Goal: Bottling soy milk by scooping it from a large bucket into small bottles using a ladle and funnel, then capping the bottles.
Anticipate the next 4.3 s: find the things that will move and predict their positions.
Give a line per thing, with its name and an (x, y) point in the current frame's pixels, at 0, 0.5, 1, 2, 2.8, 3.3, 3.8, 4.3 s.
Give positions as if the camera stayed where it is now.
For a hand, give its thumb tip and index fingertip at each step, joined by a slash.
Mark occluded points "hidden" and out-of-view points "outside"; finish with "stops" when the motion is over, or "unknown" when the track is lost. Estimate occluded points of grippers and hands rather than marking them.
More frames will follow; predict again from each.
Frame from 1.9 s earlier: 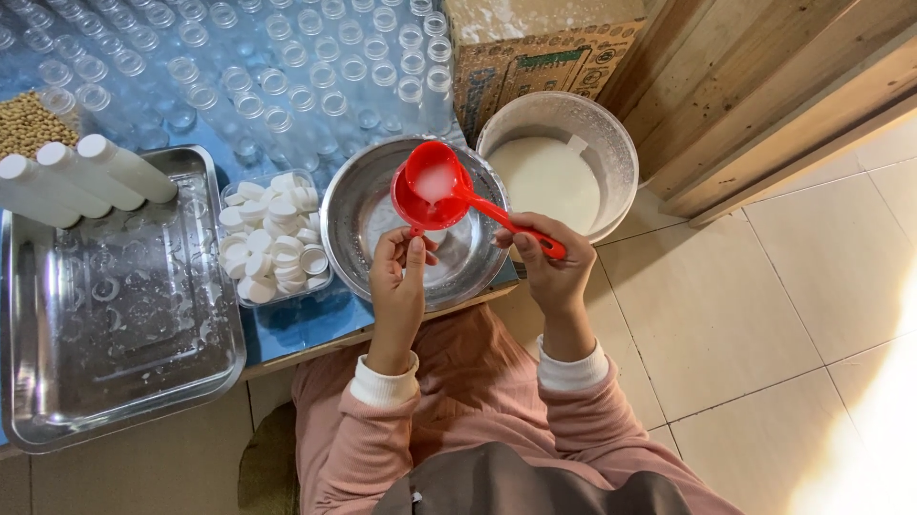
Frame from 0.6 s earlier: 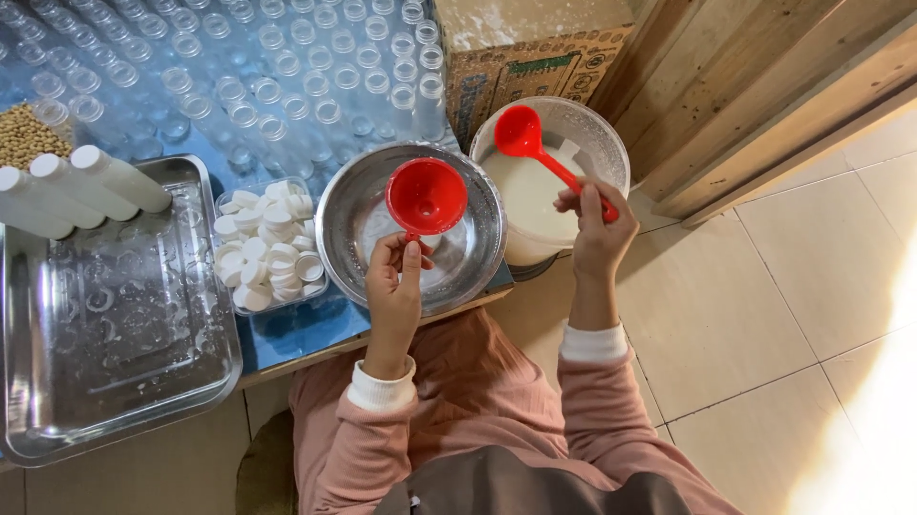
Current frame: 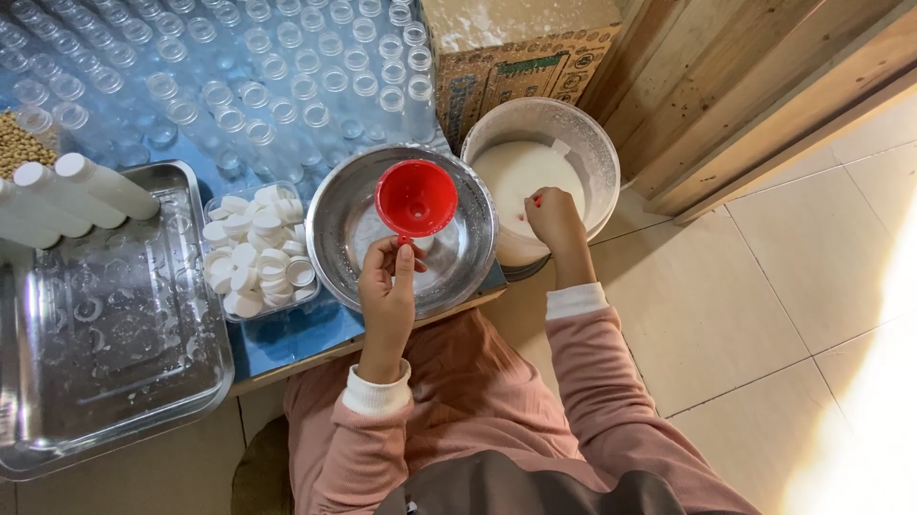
red plastic ladle: (527, 210) (536, 202) (533, 155) (461, 210) (531, 182) (526, 182) (522, 182) (528, 199)
right hand: (531, 203)/(531, 205) (535, 186)/(536, 189) (576, 143)/(563, 150) (511, 254)/(503, 242) (537, 183)/(535, 182) (527, 212)/(530, 215) (531, 183)/(525, 181) (527, 190)/(526, 193)

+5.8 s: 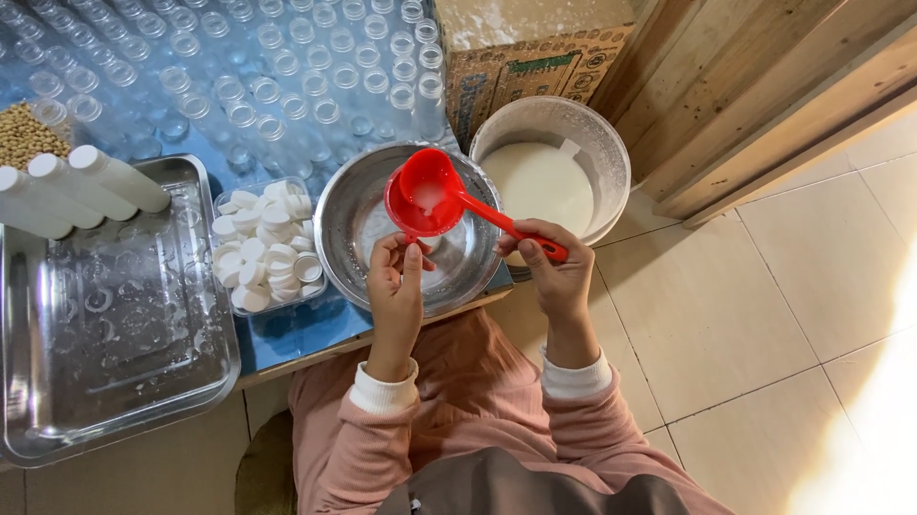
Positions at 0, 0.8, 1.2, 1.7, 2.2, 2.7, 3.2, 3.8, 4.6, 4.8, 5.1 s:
red plastic ladle: (464, 197) (552, 160) (534, 204) (544, 227) (529, 200) (542, 218) (549, 179) (483, 190) (478, 204) (494, 198) (545, 163)
right hand: (522, 240)/(515, 227) (596, 182)/(586, 180) (541, 195)/(538, 197) (539, 202)/(540, 213) (542, 183)/(538, 191) (536, 198)/(538, 212) (576, 161)/(564, 175) (559, 193)/(542, 192) (540, 250)/(531, 236) (554, 244)/(546, 233) (594, 178)/(583, 175)

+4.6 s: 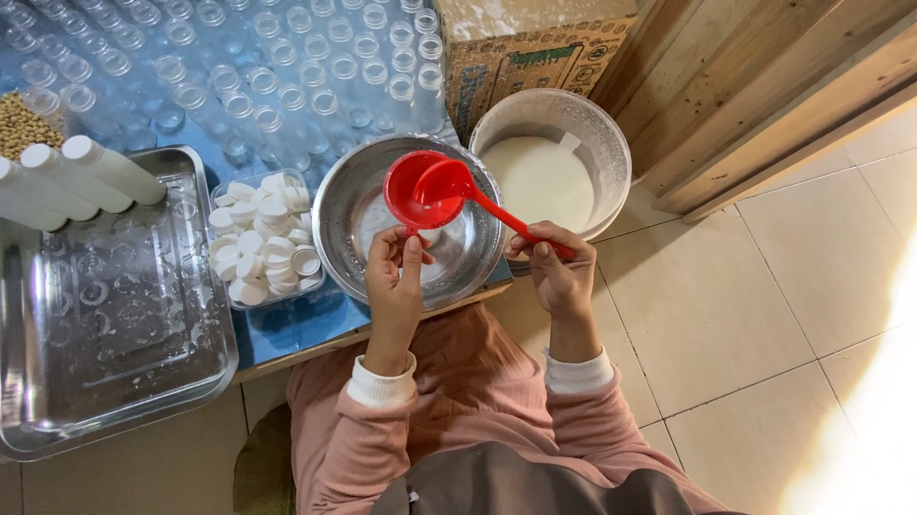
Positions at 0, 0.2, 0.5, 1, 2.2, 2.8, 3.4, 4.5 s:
red plastic ladle: (477, 197) (494, 192) (545, 157) (548, 197) (548, 204) (548, 145) (467, 190) (544, 167)
right hand: (539, 244)/(531, 230) (554, 238)/(546, 227) (594, 172)/(583, 169) (546, 197)/(546, 203) (559, 170)/(554, 180) (611, 130)/(593, 144) (536, 214)/(523, 209) (572, 168)/(566, 169)

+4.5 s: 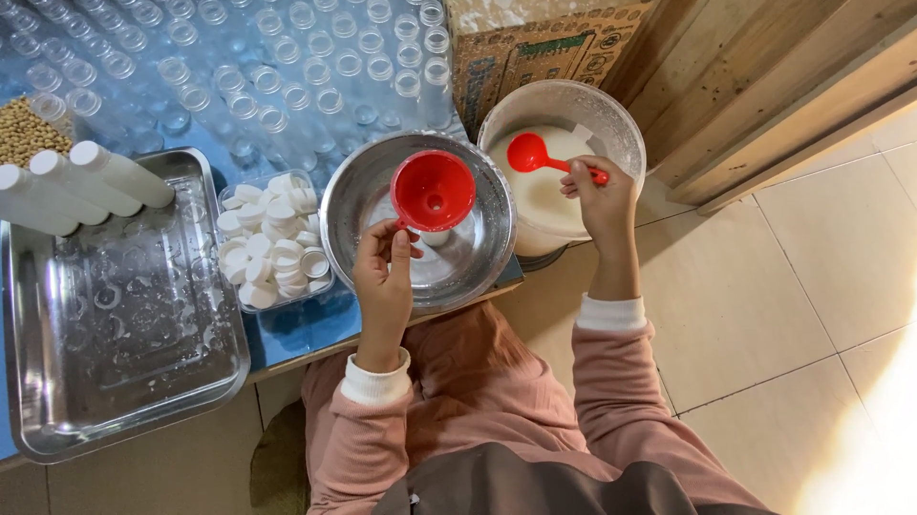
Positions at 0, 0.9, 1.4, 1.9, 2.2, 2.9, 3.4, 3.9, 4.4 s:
red plastic ladle: (549, 162) (539, 192) (540, 194) (555, 169) (547, 146) (462, 206) (484, 182) (546, 164) (544, 197)
right hand: (577, 163)/(571, 164) (548, 175)/(547, 180) (539, 185)/(541, 191) (588, 160)/(576, 168) (621, 146)/(600, 152) (515, 247)/(509, 231) (538, 241)/(534, 225) (561, 164)/(557, 161) (542, 201)/(542, 204)

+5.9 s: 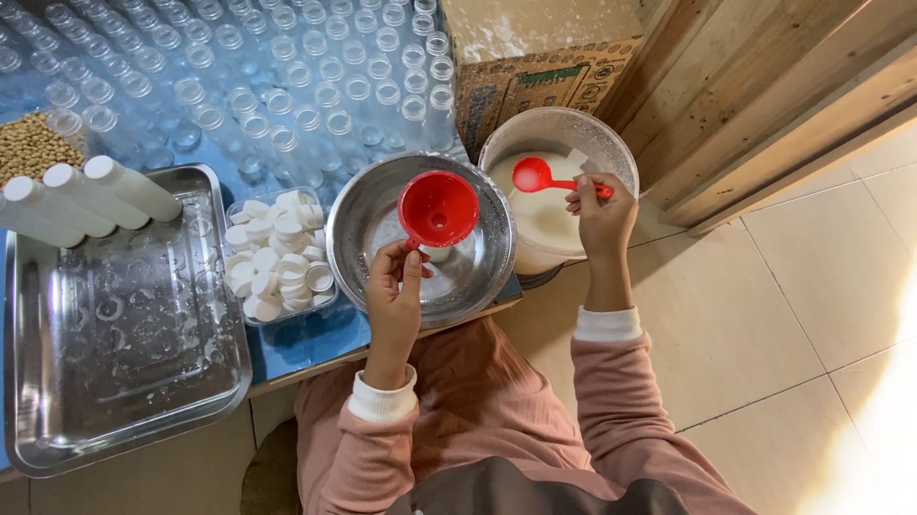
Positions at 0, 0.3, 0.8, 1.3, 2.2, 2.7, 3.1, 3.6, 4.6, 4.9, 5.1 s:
red plastic ladle: (555, 183) (561, 168) (486, 204) (482, 220) (541, 216) (551, 199) (558, 172) (484, 209) (505, 205) (548, 183) (532, 201)
right hand: (586, 179)/(578, 182) (625, 164)/(607, 171) (552, 230)/(540, 228) (540, 270)/(528, 261) (542, 209)/(541, 211) (570, 188)/(566, 194) (618, 162)/(601, 170) (550, 232)/(536, 223) (570, 255)/(561, 246) (577, 193)/(573, 189) (538, 200)/(535, 200)

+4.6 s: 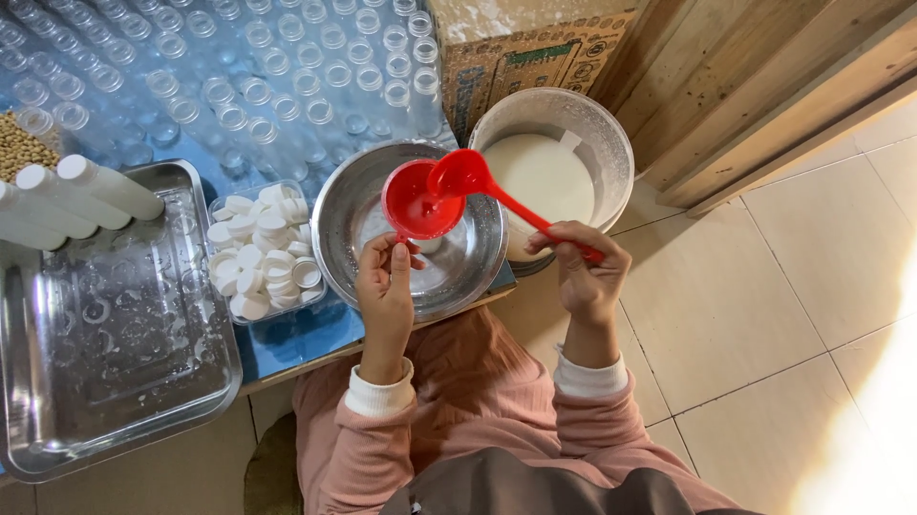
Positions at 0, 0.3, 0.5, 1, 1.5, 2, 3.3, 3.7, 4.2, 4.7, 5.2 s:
red plastic funnel: (421, 202) (425, 199) (425, 198) (425, 199) (425, 198) (418, 205) (419, 204) (421, 203) (417, 189) (372, 185) (374, 212)
red plastic ladle: (494, 192) (540, 168) (525, 186) (534, 208) (548, 165) (473, 207) (471, 199) (467, 205) (489, 198) (468, 190) (448, 200)
left hand: (401, 242)/(409, 233) (403, 241)/(410, 233) (403, 243)/(410, 233) (404, 241)/(411, 233) (401, 240)/(408, 232) (402, 241)/(407, 230) (398, 239)/(408, 233) (400, 231)/(415, 234) (394, 228)/(411, 228) (365, 214)/(375, 221) (386, 222)/(385, 220)
right hand: (563, 241)/(554, 233) (570, 176)/(566, 173) (531, 185)/(528, 185) (539, 184)/(538, 194) (603, 152)/(586, 162) (530, 227)/(518, 221) (524, 251)/(516, 241) (519, 256)/(511, 248) (566, 267)/(542, 249) (505, 197)/(504, 191) (492, 210)/(489, 199)

